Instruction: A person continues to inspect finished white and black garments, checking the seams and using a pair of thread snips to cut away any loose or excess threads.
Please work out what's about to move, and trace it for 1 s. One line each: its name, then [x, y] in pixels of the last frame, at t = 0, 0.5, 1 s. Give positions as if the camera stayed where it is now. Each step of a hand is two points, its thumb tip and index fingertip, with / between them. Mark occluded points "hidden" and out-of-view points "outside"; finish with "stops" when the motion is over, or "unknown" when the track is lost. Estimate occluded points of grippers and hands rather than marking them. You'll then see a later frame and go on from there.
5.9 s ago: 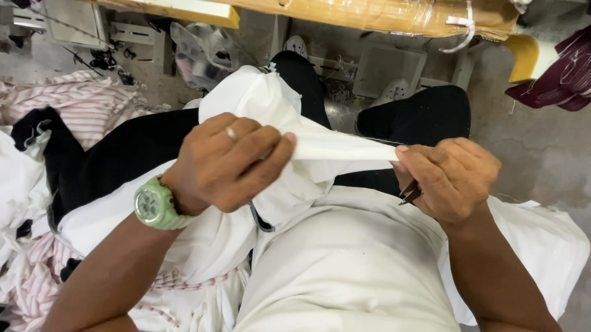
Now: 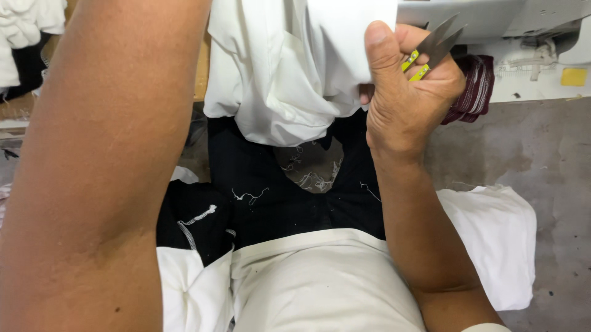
white garment: [297, 69] [288, 56] [284, 70]
yellow-handled thread snips: [430, 50] [418, 44] [405, 44]
right hand: [380, 32]/[372, 46] [367, 38]/[359, 34] [359, 35]/[360, 60]

